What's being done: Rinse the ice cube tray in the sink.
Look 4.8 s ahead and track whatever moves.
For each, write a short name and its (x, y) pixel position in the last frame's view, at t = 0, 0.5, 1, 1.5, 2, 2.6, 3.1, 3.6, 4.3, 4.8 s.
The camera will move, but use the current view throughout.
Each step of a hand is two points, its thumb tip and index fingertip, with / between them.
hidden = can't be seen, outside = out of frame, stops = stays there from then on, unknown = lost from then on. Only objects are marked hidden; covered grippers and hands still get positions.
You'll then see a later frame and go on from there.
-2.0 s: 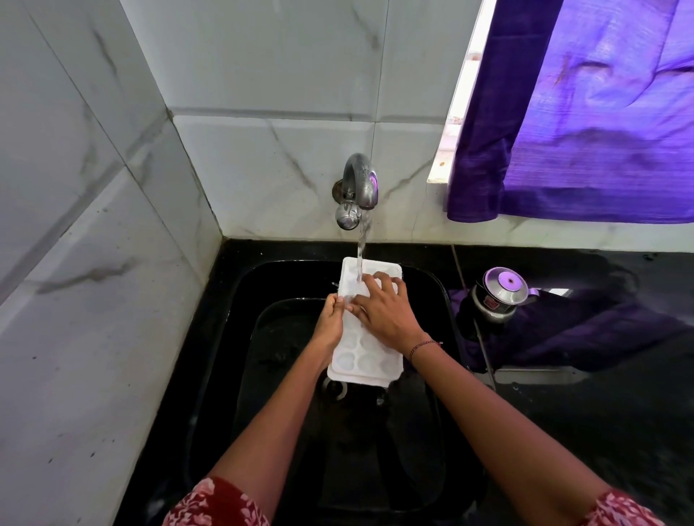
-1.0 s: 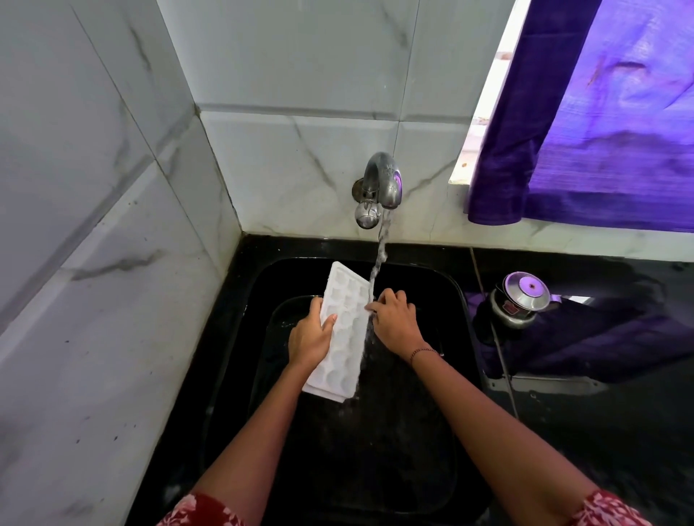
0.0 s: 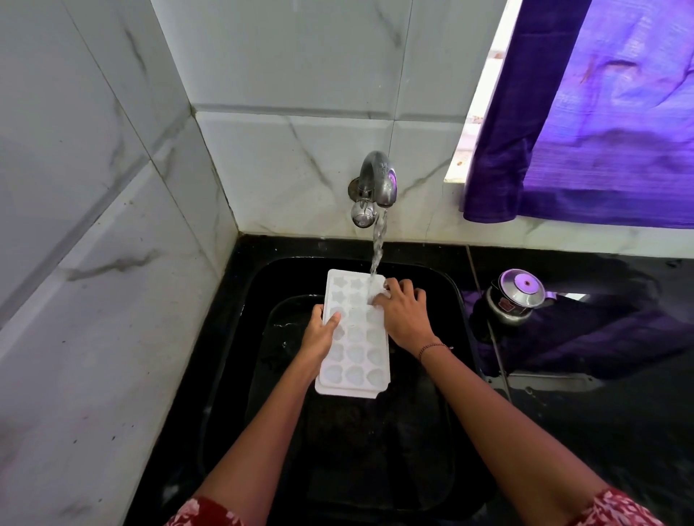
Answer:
white ice cube tray: (356, 333) (364, 336) (371, 336) (379, 332) (363, 340) (340, 325) (348, 343) (347, 356) (366, 336) (366, 351)
left hand: (339, 310)/(336, 308) (348, 312)/(346, 312) (357, 311)/(355, 311) (368, 303)/(369, 302) (354, 312)/(353, 311) (329, 310)/(320, 296) (332, 321)/(329, 321) (330, 330)/(329, 331) (346, 313)/(347, 311) (346, 325)/(347, 326)
right hand: (384, 304)/(374, 294) (378, 308)/(366, 296) (371, 308)/(369, 291) (369, 301)/(370, 292) (361, 311)/(357, 300) (383, 315)/(382, 314) (381, 309)/(373, 294) (383, 313)/(366, 303) (376, 294)/(375, 285) (370, 306)/(370, 296)

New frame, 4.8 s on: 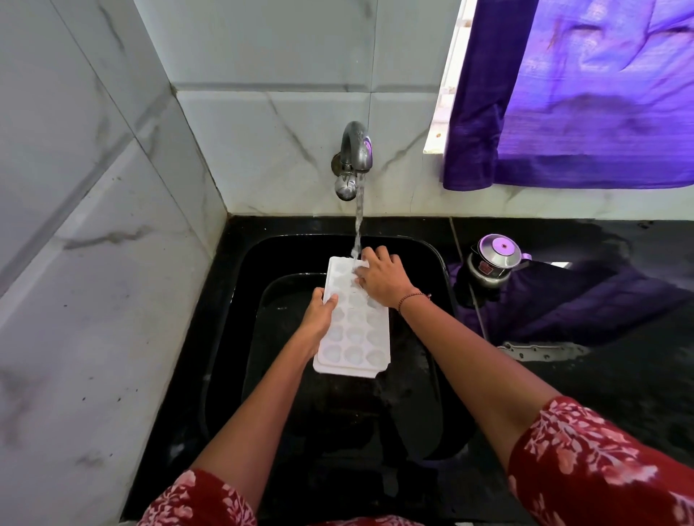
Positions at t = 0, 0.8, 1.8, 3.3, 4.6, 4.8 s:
white ice cube tray: (355, 317) (365, 311) (360, 296) (352, 283) (340, 274) (344, 269)
left hand: (334, 293)/(335, 295) (345, 287)/(347, 287) (335, 269)/(345, 275) (330, 262)/(335, 258) (299, 304)/(299, 294) (299, 294)/(311, 288)
right hand: (356, 275)/(357, 266) (357, 268)/(356, 258) (338, 271)/(342, 244) (355, 258)/(365, 242) (312, 286)/(336, 255) (305, 303)/(306, 292)

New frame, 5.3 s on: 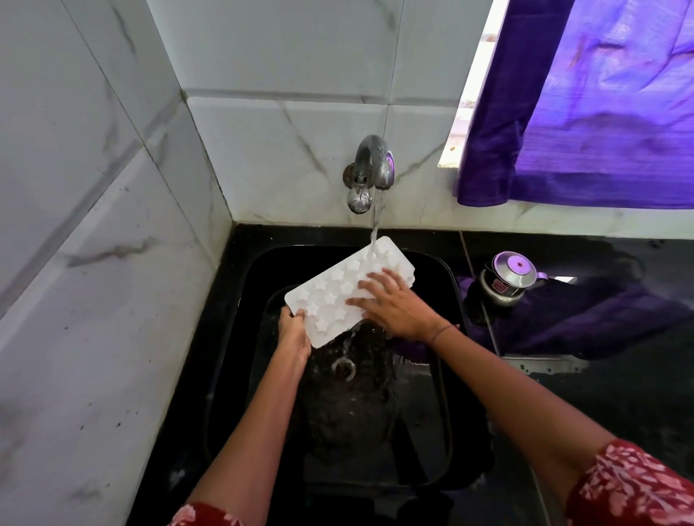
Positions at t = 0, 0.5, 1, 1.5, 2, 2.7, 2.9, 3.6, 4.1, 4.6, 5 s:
white ice cube tray: (349, 291) (346, 286) (357, 289) (334, 310) (328, 322) (349, 292) (362, 292) (342, 289) (349, 296) (344, 289) (341, 294)
left hand: (303, 313)/(299, 303) (303, 311)/(299, 302) (307, 304)/(310, 299) (277, 305)/(294, 317) (272, 325)/(282, 316) (290, 289)/(303, 288) (298, 287)/(310, 288) (281, 285)/(289, 281) (283, 291)/(295, 287) (279, 285)/(291, 281) (274, 286)/(285, 283)
right hand: (364, 313)/(354, 295) (388, 267)/(399, 242) (312, 318)/(300, 289) (373, 264)/(388, 272) (387, 306)/(371, 297) (381, 282)/(407, 259) (347, 289)/(367, 261) (393, 302)/(394, 271) (348, 191)/(357, 197) (366, 199)/(359, 213) (401, 287)/(396, 294)

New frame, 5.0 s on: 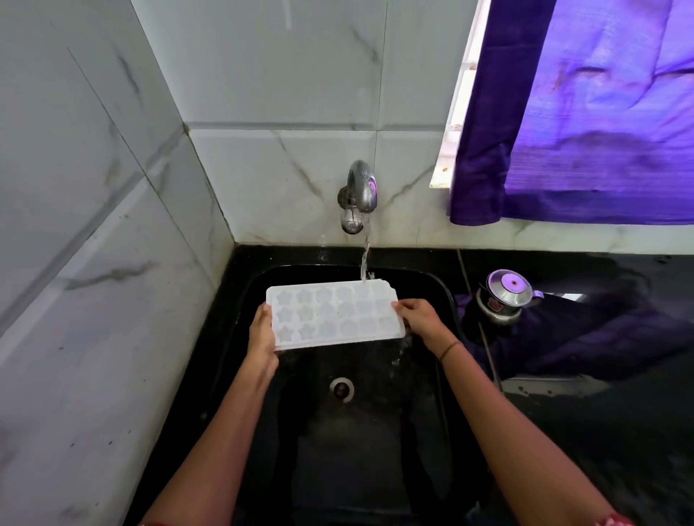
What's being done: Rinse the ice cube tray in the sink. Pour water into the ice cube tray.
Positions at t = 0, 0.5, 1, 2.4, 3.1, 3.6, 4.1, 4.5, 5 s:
white ice cube tray: (334, 313) (340, 325) (342, 317) (451, 361) (529, 368) stops
small lidded steel pot with spout: (504, 296) (504, 296) (504, 296) (504, 296) (504, 296) (504, 296) (507, 294) (510, 292) (527, 305)
left hand: (268, 306)/(280, 302) (287, 329)/(278, 321) (284, 329)/(279, 322) (382, 358)/(382, 355) (460, 369)/(456, 362) (466, 319)/(451, 313) (493, 277)/(496, 284) (494, 275)/(496, 278) (501, 287)/(505, 287)
right hand: (394, 306)/(390, 313) (402, 322)/(407, 314) (410, 325)/(415, 320) (515, 367)/(514, 364) (592, 371)/(589, 366) (582, 312)/(576, 316) (523, 283)/(523, 296) (518, 275)/(528, 287) (539, 281)/(560, 301)

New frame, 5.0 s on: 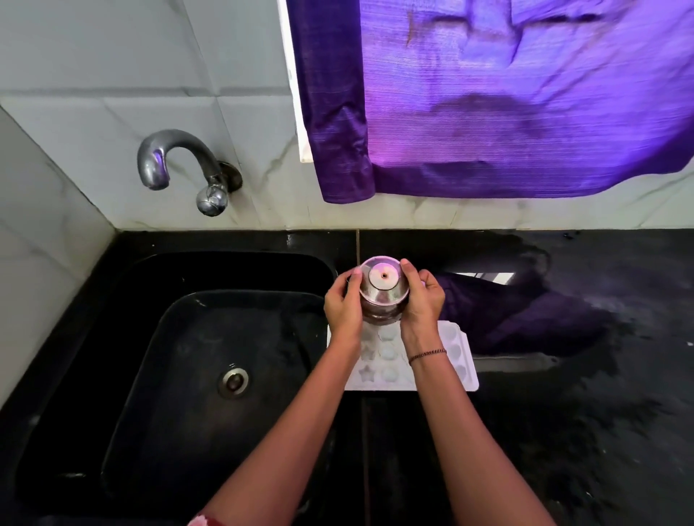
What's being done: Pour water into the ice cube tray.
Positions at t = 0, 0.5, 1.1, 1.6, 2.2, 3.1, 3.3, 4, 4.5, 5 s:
small lidded steel pot with spout: (383, 290) (393, 311) (388, 314) (386, 314) (392, 312) (412, 319) (412, 319) (427, 313) (442, 314) (445, 311)
left hand: (355, 271)/(363, 270) (323, 332)/(322, 328) (326, 335)/(330, 340) (326, 335)/(320, 316) (326, 331)/(318, 305) (331, 338)/(324, 314) (331, 343)/(325, 313) stops
right hand: (399, 263)/(415, 284) (409, 278)/(430, 304) (399, 280)/(421, 305) (396, 279)/(419, 305) (405, 277)/(428, 303) (423, 283)/(447, 307) (424, 284)/(448, 309) (443, 277)/(465, 303) (456, 278)/(480, 303) (461, 274)/(485, 300)

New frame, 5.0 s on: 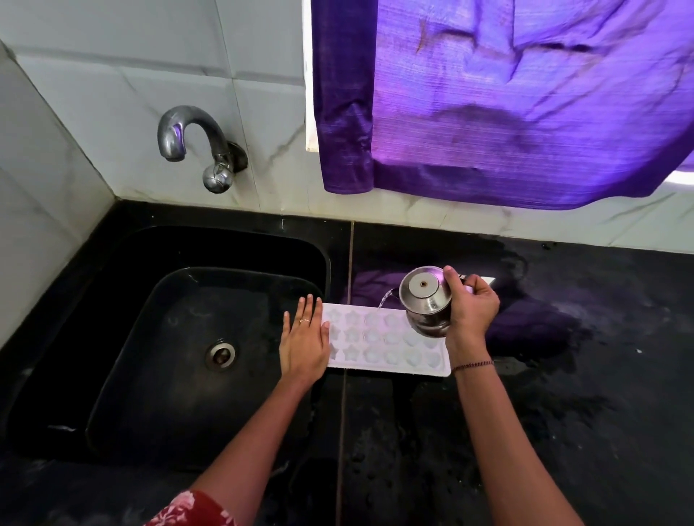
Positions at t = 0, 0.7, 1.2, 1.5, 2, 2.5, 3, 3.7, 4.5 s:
small lidded steel pot with spout: (427, 300) (442, 312) (443, 311) (446, 311) (462, 317) (462, 323) (465, 323) (478, 324) (484, 325)
right hand: (445, 268)/(463, 293) (468, 281)/(480, 308) (468, 279)/(477, 306) (473, 281)/(485, 310) (489, 289)/(502, 317) (491, 294)/(500, 322) (493, 297)/(505, 325) (510, 298)/(519, 325) (517, 300)/(524, 327)

